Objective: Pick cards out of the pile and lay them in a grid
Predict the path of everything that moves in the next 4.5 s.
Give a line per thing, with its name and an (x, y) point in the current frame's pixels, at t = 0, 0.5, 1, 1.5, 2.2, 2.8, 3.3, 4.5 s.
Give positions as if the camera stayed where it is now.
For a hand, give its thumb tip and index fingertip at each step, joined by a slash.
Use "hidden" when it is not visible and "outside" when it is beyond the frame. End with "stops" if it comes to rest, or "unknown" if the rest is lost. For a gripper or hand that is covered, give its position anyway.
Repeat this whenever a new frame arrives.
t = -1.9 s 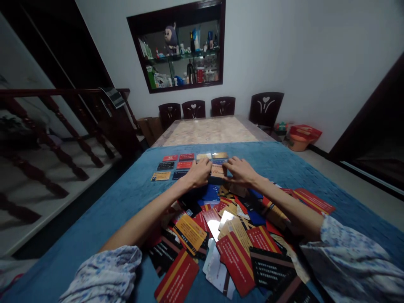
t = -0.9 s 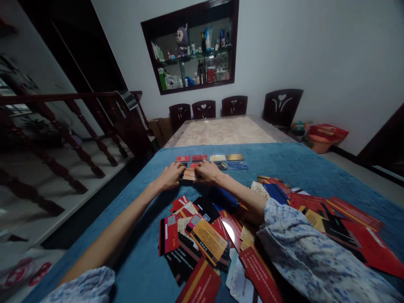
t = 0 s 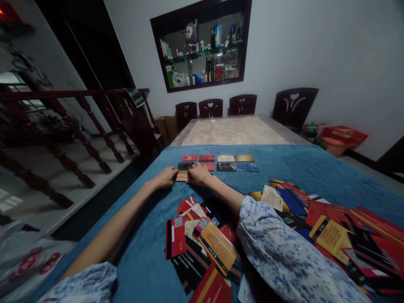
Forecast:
left hand: (171, 181)/(179, 176) (171, 181)/(178, 179) (171, 182)/(178, 179) (172, 184)/(178, 177) (209, 175)/(216, 171) (262, 189)/(267, 185) (266, 198)/(277, 197) (267, 202)/(270, 202)
right hand: (186, 183)/(189, 178) (185, 182)/(188, 177) (187, 181)/(188, 178) (189, 180)/(189, 175) (227, 175)/(225, 175) (293, 189)/(292, 190) (287, 200)/(283, 195) (299, 210)/(289, 205)

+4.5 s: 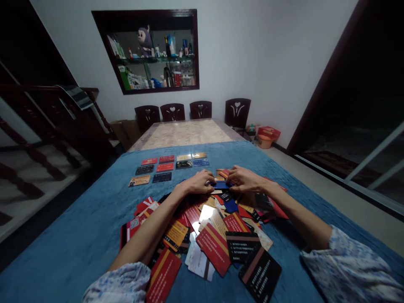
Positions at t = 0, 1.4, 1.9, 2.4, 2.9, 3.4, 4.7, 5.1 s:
blue card: (221, 184) (220, 177) (219, 177) (219, 174) (223, 173) (219, 177) stops
left hand: (212, 189)/(215, 188) (207, 179)/(215, 175) (207, 179)/(213, 176) (207, 178)/(209, 178) (207, 174)/(214, 173) (212, 179)/(217, 175) (210, 183)/(215, 173) (211, 182)/(215, 171)
right hand: (232, 189)/(227, 188) (231, 180)/(222, 172) (231, 182)/(222, 172) (230, 174)/(229, 175) (226, 169)/(222, 166) (221, 176)/(218, 175) (228, 184)/(218, 170) (227, 183)/(221, 170)

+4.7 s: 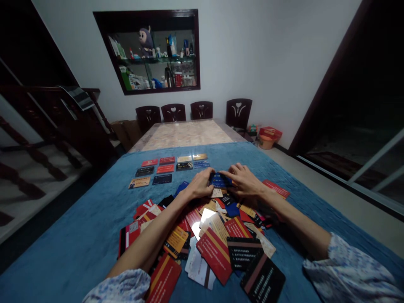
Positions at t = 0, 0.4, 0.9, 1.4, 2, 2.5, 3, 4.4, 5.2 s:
blue card: (220, 180) (221, 178) (212, 171) (204, 165) stops
cream and gold card: (217, 193) (217, 193) (217, 193) (217, 193) (217, 193) (217, 193) (217, 193) (214, 190) (211, 186)
left hand: (211, 186)/(216, 175) (212, 185)/(216, 173) (206, 179)/(207, 169) (197, 171)/(199, 165) (194, 169)/(196, 166) (195, 171)/(198, 166) (195, 170)/(197, 166) (199, 195)/(216, 186) (203, 189)/(207, 190)
right hand: (230, 187)/(219, 173) (229, 185)/(222, 172) (221, 178)/(217, 168) (212, 171)/(208, 163) (209, 168)/(207, 163) (209, 168)/(206, 164) (209, 167)/(206, 163) (217, 188)/(216, 184) (217, 190)/(215, 187)

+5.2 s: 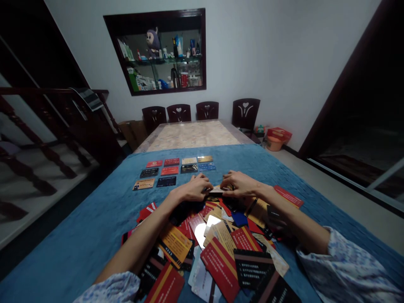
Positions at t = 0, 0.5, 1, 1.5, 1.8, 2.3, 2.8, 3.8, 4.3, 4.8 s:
cream and gold card: (217, 189) (214, 184) (214, 182) (211, 181) (212, 180) (213, 178) (213, 177) (203, 170) (194, 157) (188, 156)
left hand: (208, 193)/(212, 194) (203, 186)/(207, 190) (203, 186)/(211, 182) (201, 185)/(210, 176) (202, 185)/(210, 178) (203, 183)/(210, 177) (205, 184)/(209, 174) (195, 176)/(199, 170) (188, 164)/(190, 160) (183, 161)/(185, 161)
right hand: (223, 195)/(221, 192) (224, 184)/(222, 188) (224, 182)/(217, 177) (223, 181)/(217, 175) (224, 183)/(215, 175) (224, 183)/(215, 173) (224, 181)/(218, 171) (213, 175)/(210, 168) (203, 163)/(202, 159) (198, 160)/(196, 158)

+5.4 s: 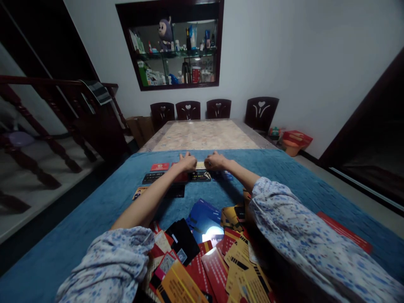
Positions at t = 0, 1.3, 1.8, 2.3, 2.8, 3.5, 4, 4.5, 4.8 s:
left hand: (193, 170)/(194, 171) (195, 168)/(200, 166) (197, 182)/(208, 174) (201, 205)/(206, 190) (204, 215)/(207, 197) (194, 204)/(205, 201) (196, 212)/(201, 206) (195, 212)/(198, 210) (194, 208)/(199, 208)
right hand: (208, 168)/(207, 167) (216, 167)/(210, 163) (229, 177)/(222, 172) (217, 194)/(210, 190) (212, 204)/(205, 199) (209, 213)/(204, 204) (208, 212)/(206, 202) (209, 214)/(206, 204) (210, 209)/(207, 207)

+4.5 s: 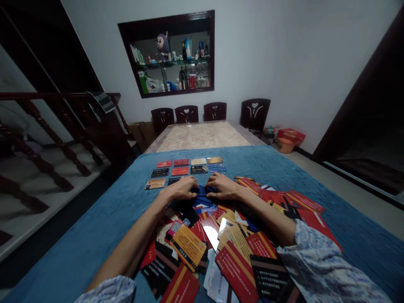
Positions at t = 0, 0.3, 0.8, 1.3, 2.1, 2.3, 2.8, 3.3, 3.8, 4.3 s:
blue card: (202, 193) (201, 192) (202, 184) (201, 179) (202, 180) (203, 179) (205, 178) (211, 169) (218, 163) (217, 166)
left hand: (196, 196)/(198, 195) (195, 193)/(199, 193) (195, 182)/(200, 185) (194, 181)/(203, 177) (192, 185)/(201, 174) (194, 185)/(201, 173) (198, 186)/(201, 174) (204, 176)/(208, 166) (211, 168)/(213, 162) (211, 171)/(212, 168)
right hand: (207, 197)/(205, 191) (207, 193)/(206, 192) (209, 181)/(209, 186) (211, 181)/(206, 176) (213, 184)/(204, 173) (212, 186)/(205, 172) (212, 185)/(208, 172) (218, 175)/(216, 165) (225, 167)/(223, 161) (225, 170)/(223, 165)

